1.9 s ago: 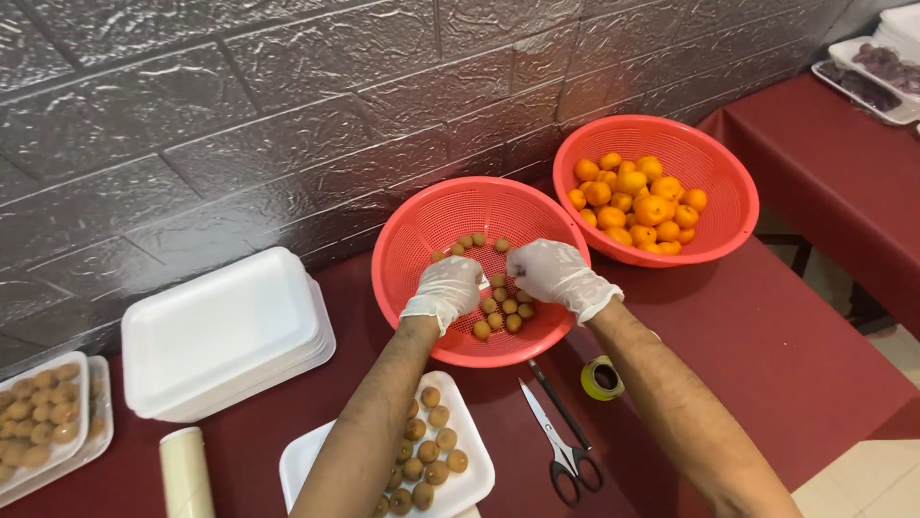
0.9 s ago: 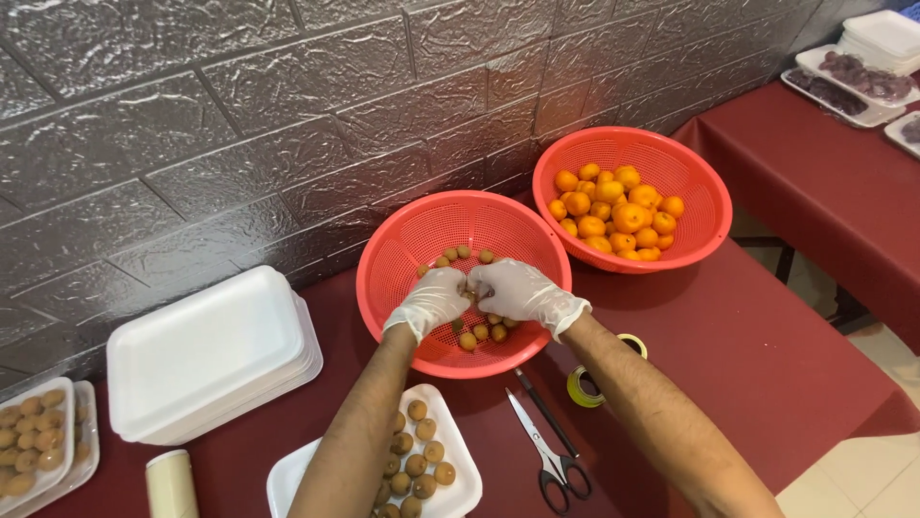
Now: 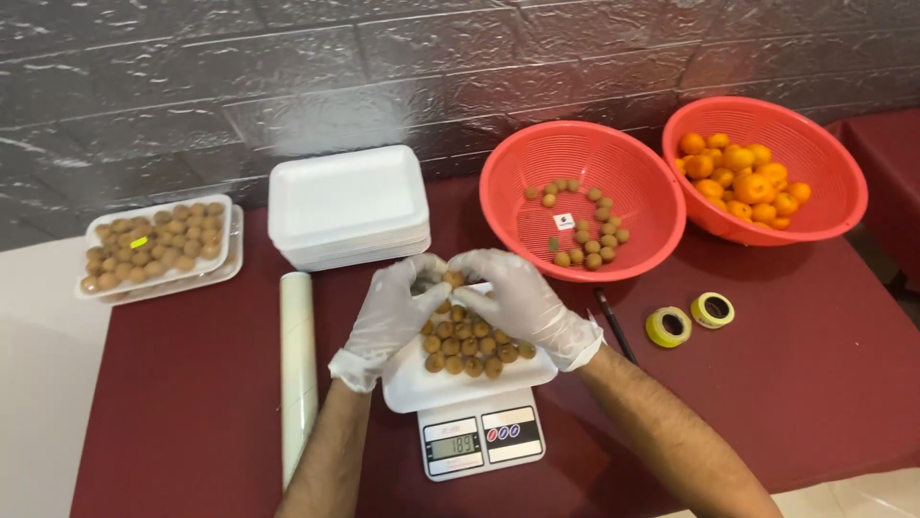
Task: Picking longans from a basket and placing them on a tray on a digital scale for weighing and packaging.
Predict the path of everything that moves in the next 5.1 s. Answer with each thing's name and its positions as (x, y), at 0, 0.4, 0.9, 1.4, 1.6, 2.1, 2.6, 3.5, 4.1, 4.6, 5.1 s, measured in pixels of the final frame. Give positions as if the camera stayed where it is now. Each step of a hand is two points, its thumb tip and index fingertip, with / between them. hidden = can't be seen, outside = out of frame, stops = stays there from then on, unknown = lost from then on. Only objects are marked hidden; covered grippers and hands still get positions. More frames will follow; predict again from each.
brown longan: (454, 279) (413, 311) (408, 311) stops
left hand: (454, 290)/(451, 272) (416, 323)/(415, 301) (408, 323)/(402, 304) (405, 332)/(399, 323) (407, 332)/(400, 326) (410, 331)/(398, 327) (410, 329)/(396, 324) (473, 226)/(477, 221) (565, 210)/(566, 212) (587, 233)/(587, 222) (584, 224)/(573, 218)
right hand: (452, 297)/(449, 269) (417, 327)/(419, 308) (421, 309)/(415, 300) (441, 308)/(443, 302) (439, 315)/(441, 306) (441, 322)/(440, 311) (439, 307)/(439, 302) (549, 221)/(544, 211) (617, 204)/(610, 198) (602, 210)/(593, 208) (604, 227)/(597, 230)

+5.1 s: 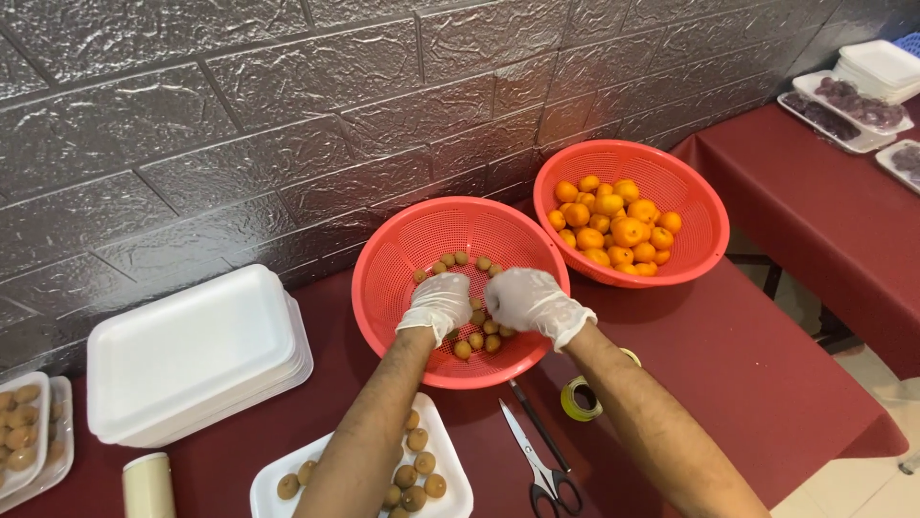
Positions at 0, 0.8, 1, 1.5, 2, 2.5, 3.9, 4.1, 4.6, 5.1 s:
brown longan: hidden (464, 311) (466, 303) (461, 297) (367, 432) outside hidden hidden hidden hidden
left hand: (477, 306)/(467, 298) (468, 299)/(459, 326) (478, 285)/(469, 291) (456, 284)/(458, 282) (363, 432)/(366, 415) outside (306, 464)/(303, 446) (399, 375)/(398, 367) (463, 305)/(467, 306) (464, 312)/(486, 296)
right hand: (495, 312)/(490, 314) (475, 322)/(467, 306) (471, 316)/(470, 303) (458, 319)/(455, 292) (373, 452)/(363, 419) outside/(298, 515) (420, 387)/(418, 375) (483, 308)/(483, 294) (510, 302)/(505, 293) (511, 305)/(501, 298)

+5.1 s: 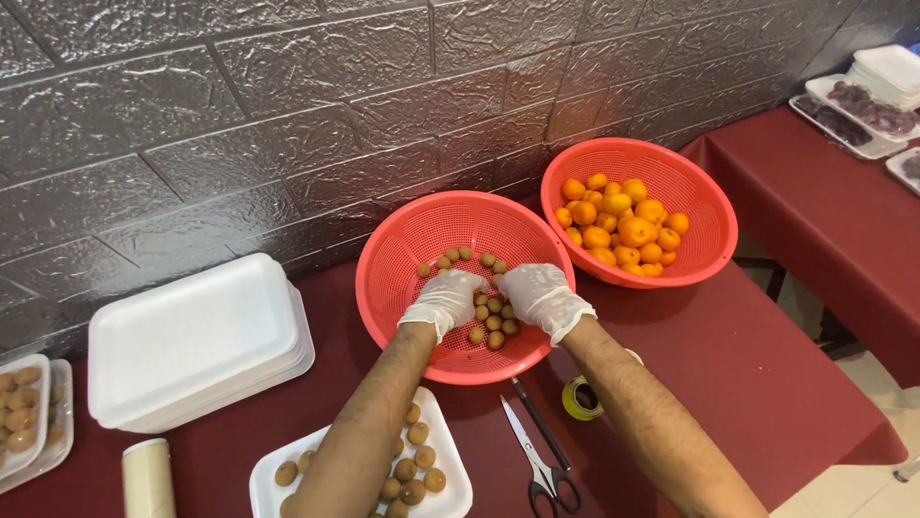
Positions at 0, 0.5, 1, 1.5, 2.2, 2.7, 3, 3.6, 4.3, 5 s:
brown longan: hidden hidden hidden hidden (475, 274) (462, 267) (463, 266) (449, 281) outside outside
left hand: (468, 307)/(491, 292) (473, 337)/(476, 323) (472, 304)/(475, 298) (473, 303)/(469, 301) (476, 267)/(478, 258) (466, 262)/(465, 262) (469, 263)/(464, 252) (451, 283)/(454, 263) outside/(314, 505) outside
right hand: (516, 301)/(505, 294) (512, 310)/(501, 304) (499, 305)/(489, 297) (516, 315)/(506, 312) (472, 297)/(472, 269) (475, 277)/(475, 276) (477, 271)/(480, 272) (449, 302)/(457, 278) outside/(321, 508) outside

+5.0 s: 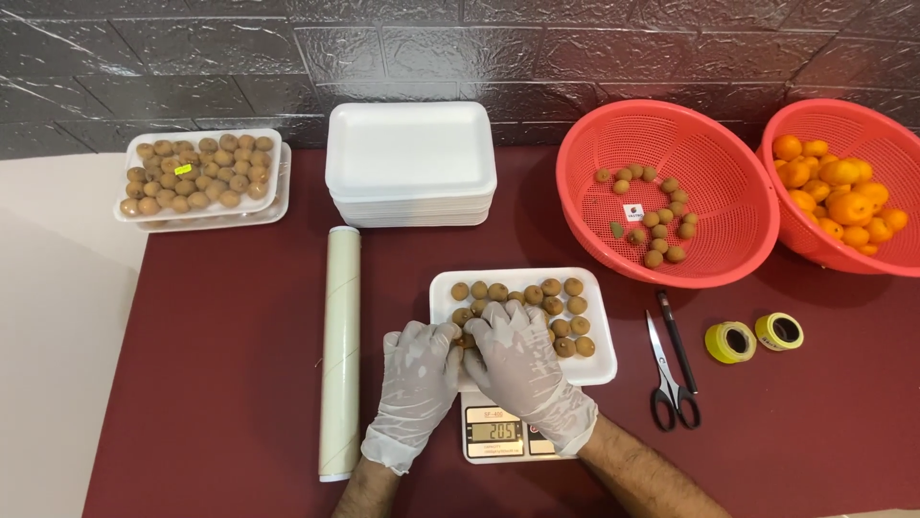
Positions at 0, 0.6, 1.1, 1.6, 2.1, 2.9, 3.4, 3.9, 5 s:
brown longan: (687, 230) (687, 230) (687, 230) (687, 230) hidden hidden hidden (688, 192) (614, 247)
left hand: (454, 348)/(457, 340) (453, 345)/(451, 342) (452, 343)/(451, 340) (465, 337)/(457, 327) (626, 227)/(623, 216) (621, 189)/(618, 192) (615, 180)/(618, 188) (659, 199)/(664, 190) (604, 242)/(610, 231)
right hand: (473, 345)/(480, 337) (471, 342)/(477, 327) (473, 338)/(483, 336) (493, 341)/(503, 328) (720, 202)/(722, 192) (721, 202)/(707, 197) (695, 236)/(684, 227) (692, 205)/(687, 185) (614, 265)/(617, 230)

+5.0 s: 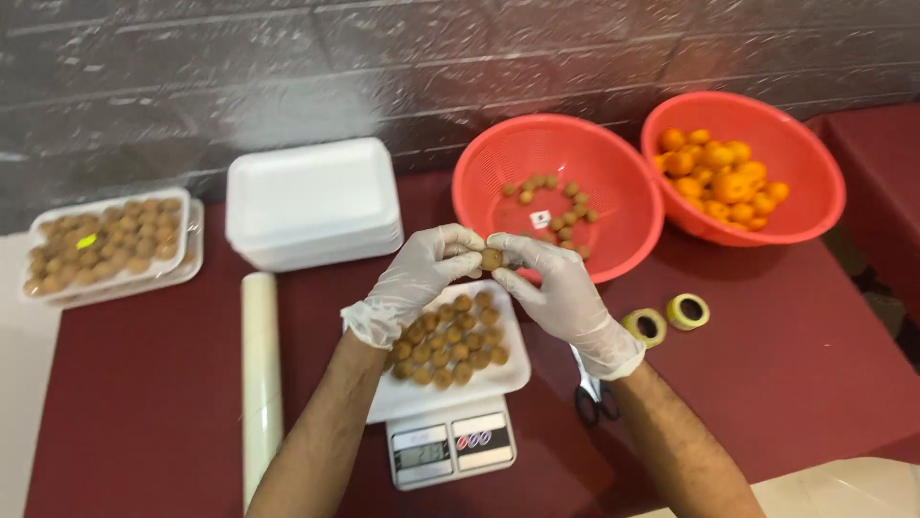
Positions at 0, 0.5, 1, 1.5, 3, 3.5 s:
brown longan: (492, 259) (391, 378) (388, 384) (383, 383) hidden hidden
pale tan longan: (525, 196) (525, 196) (525, 196) (525, 196) hidden (546, 161)
left hand: (483, 256)/(491, 244) (375, 389)/(374, 371) (370, 393)/(372, 379) (362, 393)/(365, 378) (515, 189)/(518, 190) (545, 173)/(549, 150)
right hand: (493, 276)/(488, 244) (386, 388)/(390, 364) (378, 391)/(383, 370) (375, 391)/(387, 370) (539, 176)/(530, 176) (553, 161)/(543, 151)

